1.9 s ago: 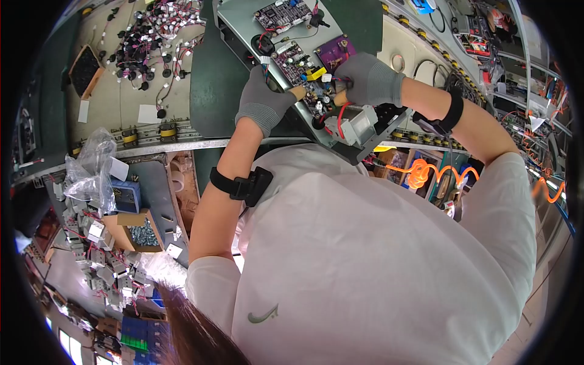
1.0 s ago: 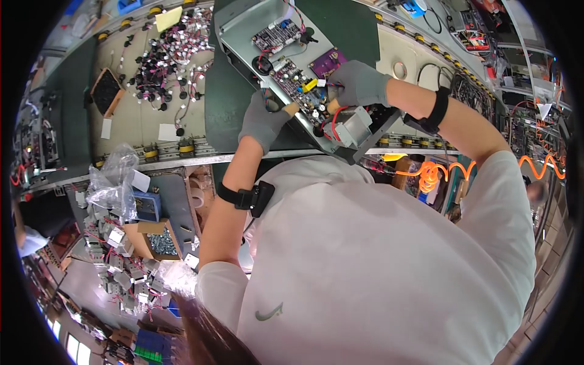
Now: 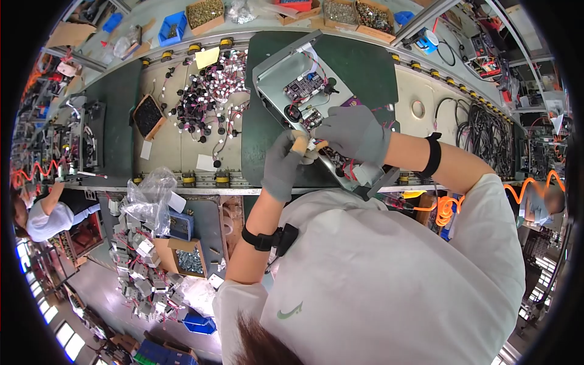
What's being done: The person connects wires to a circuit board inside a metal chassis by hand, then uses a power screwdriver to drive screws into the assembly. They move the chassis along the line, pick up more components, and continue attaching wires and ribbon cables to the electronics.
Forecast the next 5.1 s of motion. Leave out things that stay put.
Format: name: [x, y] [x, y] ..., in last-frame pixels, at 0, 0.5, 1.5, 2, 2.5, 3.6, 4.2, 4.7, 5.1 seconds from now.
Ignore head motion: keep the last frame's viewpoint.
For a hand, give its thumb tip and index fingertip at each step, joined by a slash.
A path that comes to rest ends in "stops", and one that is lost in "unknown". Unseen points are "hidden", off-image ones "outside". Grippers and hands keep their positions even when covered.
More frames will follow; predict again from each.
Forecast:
left hand: [303, 140]/[306, 136] [313, 133]/[300, 115] stops
right hand: [328, 139]/[319, 133] [321, 112]/[315, 109] [316, 114]/[314, 109] [322, 113]/[316, 108] [324, 115]/[317, 111] [311, 104]/[310, 100] [323, 94]/[320, 87] [338, 114]/[333, 109] [329, 96]/[319, 92]

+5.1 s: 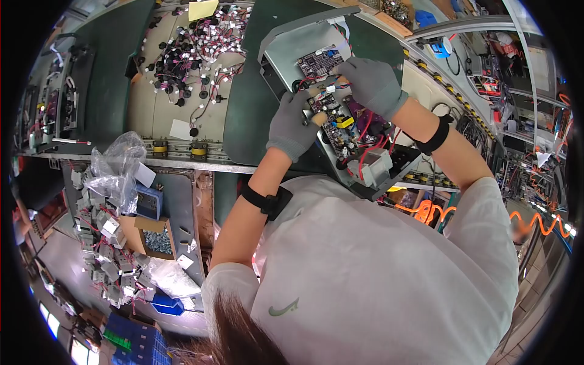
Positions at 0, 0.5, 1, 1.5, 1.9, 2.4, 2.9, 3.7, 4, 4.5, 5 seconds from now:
twisted red and blue wire: [355, 49] [355, 49] [355, 49] [355, 49] [355, 49] [379, 69] [399, 87] [391, 80] [390, 81] [321, 82] [334, 78]
left hand: [322, 118]/[313, 95] [317, 119]/[311, 95] [318, 119]/[313, 95] [320, 118]/[313, 94] [332, 125]/[312, 98] [316, 111]/[324, 116] [325, 116]/[309, 93] [320, 115]/[312, 91] stops
right hand: [349, 81]/[340, 74] [350, 74]/[340, 64] [349, 89]/[343, 77] [348, 97]/[349, 87] [347, 112]/[341, 90] [353, 123]/[342, 115] [345, 97]/[339, 86] [346, 98]/[337, 89] [341, 97]/[334, 90] [338, 77]/[334, 67] [342, 78]/[342, 74]

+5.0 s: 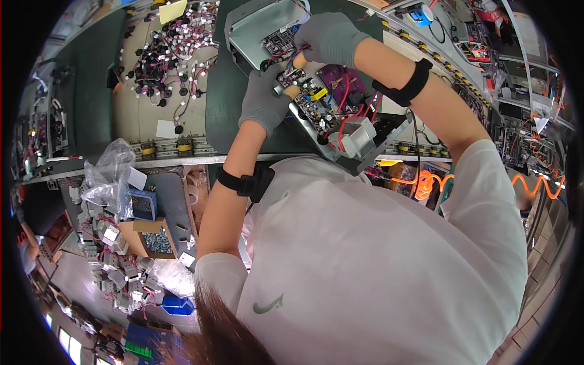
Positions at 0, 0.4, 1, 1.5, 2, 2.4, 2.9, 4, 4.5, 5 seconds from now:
open metal chassis with circuit boards: [313, 81] [315, 74] [316, 75] [344, 77] [364, 75] [362, 75] [357, 76] [361, 81] stops
twisted red and blue wire: [299, 51] [334, 62] [324, 63] [329, 77] [347, 79] [343, 75] [338, 74] [339, 79] stops
left hand: [293, 92]/[283, 67] [296, 94]/[285, 68] [296, 95]/[282, 72] [378, 119]/[369, 103] [383, 127]/[380, 118] [389, 131]/[386, 118] stops
right hand: [310, 51]/[310, 47] [400, 61]/[391, 55] [377, 79]/[367, 74] [371, 89]/[360, 86] [372, 91]/[362, 84] [366, 88]/[361, 81] [366, 91]/[364, 82] [365, 92]/[365, 87] stops

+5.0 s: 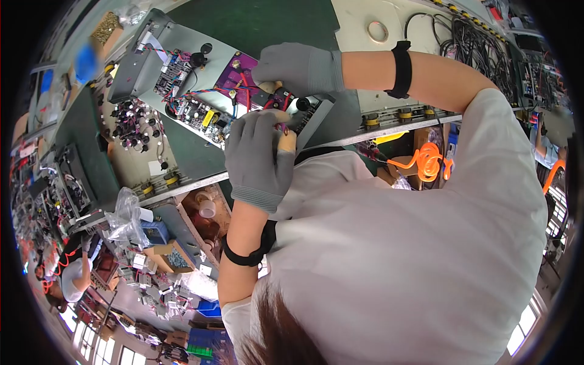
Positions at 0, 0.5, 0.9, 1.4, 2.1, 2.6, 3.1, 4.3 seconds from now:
white cable with connector: [323, 85] [323, 85] [323, 85] [323, 85] [323, 85] [323, 85] [322, 83] [301, 58]
left hand: [286, 137]/[282, 119] [290, 134]/[283, 119] [289, 136]/[283, 121] [289, 135]/[283, 120] [292, 133]/[284, 118] [292, 134]/[284, 119] [260, 88]/[259, 75] [296, 48]/[293, 54]
right hand: [277, 80]/[271, 81] [279, 79]/[244, 73] [280, 83]/[240, 84] [280, 80]/[248, 80] [278, 79]/[264, 73] [276, 81]/[267, 78] [322, 63]/[335, 62] [309, 64]/[303, 57]

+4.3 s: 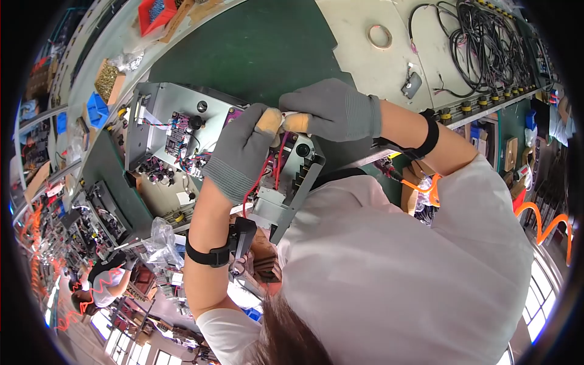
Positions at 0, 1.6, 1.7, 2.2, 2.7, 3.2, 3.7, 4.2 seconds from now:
open metal chassis with circuit boards: [217, 144] [220, 150] [219, 150] [218, 151] [223, 148] [229, 139] [223, 144] [216, 149]
white cable with connector: [288, 114] [321, 134] [321, 134] [322, 136] [330, 128] hidden hidden hidden
left hand: [274, 120]/[277, 118] [302, 186]/[279, 159] [304, 186]/[280, 158] [303, 186]/[278, 158] [284, 181]/[270, 157] [316, 127]/[314, 113] [304, 148]/[311, 141] [289, 168]/[287, 150]
right hand: [293, 127]/[289, 114] [310, 141]/[310, 138] [312, 142]/[312, 140] [312, 140]/[314, 138] [297, 130]/[296, 128] [284, 146]/[282, 143] [280, 150]/[280, 147] [263, 147]/[267, 144]

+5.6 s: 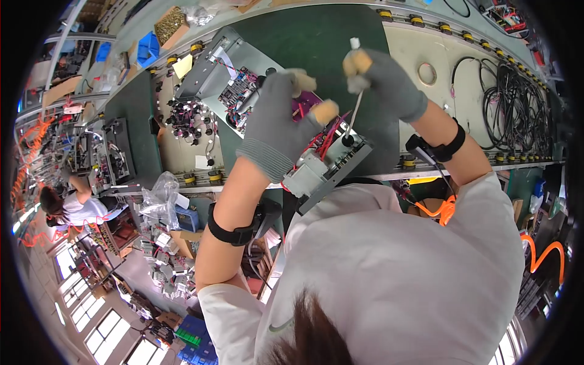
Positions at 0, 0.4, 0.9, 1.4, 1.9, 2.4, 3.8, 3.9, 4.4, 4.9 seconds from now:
open metal chassis with circuit boards: [272, 119] [272, 118] [262, 123] [261, 125] [271, 119] [273, 117] [289, 114] [287, 114] [277, 116] [370, 103]
dark green work pallet: [307, 91] [307, 91] [307, 91] [307, 91] [307, 91] [307, 91] [310, 89] [309, 92] [309, 92] [364, 93]
white cable with connector: [357, 105] [353, 101] [289, 143] [270, 146] [278, 117] [290, 119] [298, 119] stops
left hand: [326, 111]/[309, 84] [336, 161]/[344, 139] [249, 148]/[241, 138] [265, 143]/[263, 136] [264, 149]/[245, 141] [266, 147]/[253, 137] [274, 145]/[260, 131] [273, 146]/[259, 130] [280, 142]/[262, 129] [283, 109]/[282, 105]
right hand: [356, 59]/[348, 73] [346, 41]/[339, 59] [273, 132]/[278, 132] [286, 141]/[281, 134] [276, 116]/[285, 115] [267, 123]/[281, 117] [302, 85]/[301, 70] [322, 101]/[319, 87] [305, 176]/[310, 169] [419, 144]/[422, 141]

